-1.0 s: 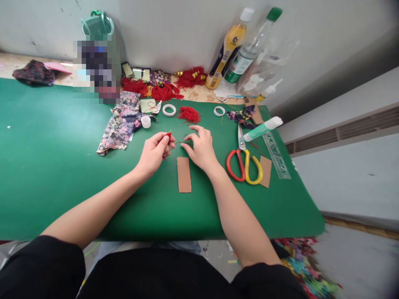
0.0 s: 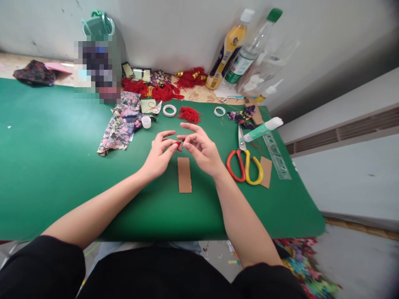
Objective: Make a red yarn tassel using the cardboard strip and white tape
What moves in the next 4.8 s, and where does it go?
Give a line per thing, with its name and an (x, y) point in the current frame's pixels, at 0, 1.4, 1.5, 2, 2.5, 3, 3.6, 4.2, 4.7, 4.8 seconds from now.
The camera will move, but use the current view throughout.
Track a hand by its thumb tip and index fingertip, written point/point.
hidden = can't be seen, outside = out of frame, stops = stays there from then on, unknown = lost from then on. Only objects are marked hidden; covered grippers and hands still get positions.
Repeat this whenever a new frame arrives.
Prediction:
red yarn tassel: (178, 145) (180, 147) (178, 149) (177, 148) (177, 147) (178, 147) (178, 150) (178, 152) (178, 161) (178, 156)
left hand: (178, 144)/(181, 151) (181, 145)/(183, 152) (180, 143)/(183, 152) (179, 142)/(181, 151) (179, 143)/(182, 151) (181, 142)/(178, 156) (176, 148)/(179, 150) (190, 153)/(196, 150) (190, 152)/(195, 159) (188, 146)/(194, 149)
right hand: (185, 144)/(184, 147) (188, 137)/(187, 139) (190, 137)/(187, 139) (184, 142)/(177, 141) (184, 142)/(178, 138) (180, 145)/(177, 141) (182, 141)/(181, 142) (179, 145)/(179, 147) (179, 146)/(178, 147) (183, 139)/(179, 142)

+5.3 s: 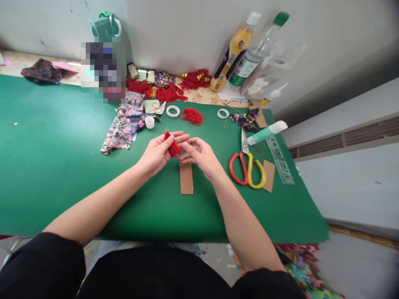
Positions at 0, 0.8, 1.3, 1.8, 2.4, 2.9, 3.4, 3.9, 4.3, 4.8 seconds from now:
red yarn tassel: (173, 145) (173, 147) (170, 144) (169, 142) (171, 144) (170, 144) (168, 143) (164, 139) (153, 128) (179, 150)
thin red yarn strand: hidden hidden hidden hidden hidden (176, 157) (179, 159) (187, 165) (196, 161) (196, 159)
left hand: (176, 135)/(183, 134) (175, 137)/(184, 136) (171, 133)/(180, 131) (169, 131)/(178, 126) (170, 132)/(179, 128) (169, 133)/(179, 128) (167, 132)/(177, 126) (164, 127)/(172, 121) (151, 113)/(159, 107) (189, 148)/(194, 147)
right hand: (181, 141)/(183, 145) (175, 156)/(178, 143) (176, 159)/(180, 142) (178, 156)/(182, 141) (175, 157)/(177, 156) (173, 162)/(177, 162) (179, 164)/(185, 164) (187, 170)/(194, 170) (196, 163)/(200, 165) (196, 140)/(194, 136)

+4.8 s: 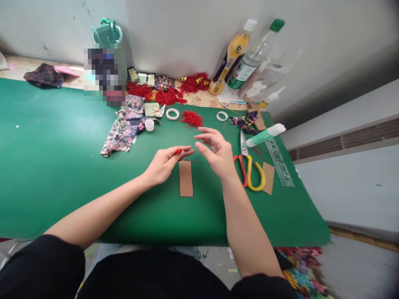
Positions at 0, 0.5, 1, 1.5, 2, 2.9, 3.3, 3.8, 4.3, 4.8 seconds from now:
red yarn tassel: (179, 152) (181, 156) (181, 158) (182, 165) (183, 162) (183, 159) (182, 158) (183, 159) (184, 159) (184, 156)
left hand: (188, 151)/(194, 149) (187, 158)/(191, 164) (192, 162)/(197, 157) (191, 158)/(195, 154) (191, 155)/(187, 158) (191, 151)/(184, 158) (190, 151)/(182, 157) (190, 153)/(184, 160) (189, 154)/(185, 159) (189, 150)/(184, 157)
right hand: (195, 143)/(193, 139) (181, 158)/(181, 152) (184, 159)/(185, 153) (185, 158)/(186, 151) (187, 157)/(189, 150) (185, 157)/(186, 148) (186, 153)/(187, 149) (188, 154)/(188, 152) (188, 154)/(188, 151) (186, 150)/(187, 149)

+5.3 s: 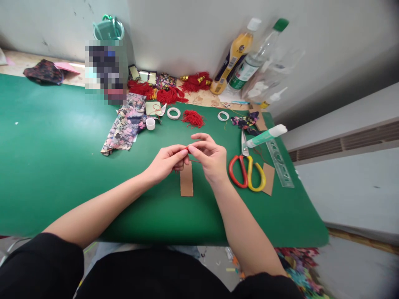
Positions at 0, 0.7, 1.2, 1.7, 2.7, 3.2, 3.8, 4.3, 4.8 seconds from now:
red yarn tassel: (185, 153) (180, 146) (173, 137) (170, 135) (183, 153) (184, 148) stops
left hand: (192, 150)/(190, 158) (188, 145)/(184, 154) (180, 136)/(176, 145) (176, 133)/(172, 142) (189, 149)/(184, 159) stops
right hand: (188, 148)/(188, 147) (189, 148)/(188, 150) (185, 157)/(186, 159) (190, 150)/(190, 153) (191, 147)/(192, 150) (190, 148)/(191, 150) (192, 148)/(191, 145) (187, 152)/(187, 142) (192, 145)/(183, 145)

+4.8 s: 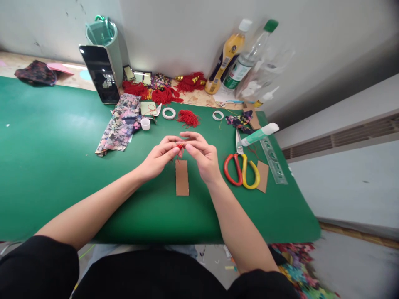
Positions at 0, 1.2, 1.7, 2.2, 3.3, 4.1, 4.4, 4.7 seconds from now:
red yarn tassel: (180, 148) (181, 150) (177, 155) (181, 150) (179, 157) stops
left hand: (180, 148)/(181, 158) (163, 143)/(164, 140) (181, 145)/(186, 154) (185, 156)/(186, 158) (186, 149)/(194, 152) (188, 153)/(185, 165) (188, 154)/(185, 167) (187, 151)/(186, 164)
right hand: (185, 144)/(177, 144) (185, 143)/(182, 142) (180, 146)/(176, 146) (187, 142)/(183, 141) (181, 149)/(178, 149) (187, 153)/(184, 151) (186, 155)/(185, 153) (185, 151)/(183, 151)

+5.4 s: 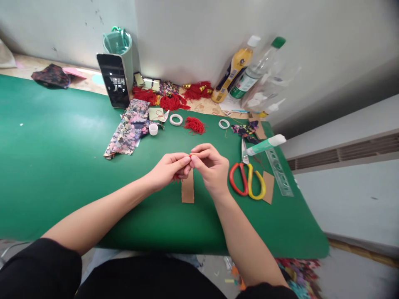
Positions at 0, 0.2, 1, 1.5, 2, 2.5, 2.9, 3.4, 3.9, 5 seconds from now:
left hand: (196, 156)/(188, 171) (197, 156)/(186, 171) (187, 155)/(186, 166) (189, 157)/(186, 169) (196, 157)/(192, 170) (196, 157)/(191, 170) (198, 158)/(192, 170) (197, 158)/(191, 170) (192, 157)/(186, 172) (200, 160)/(194, 174)

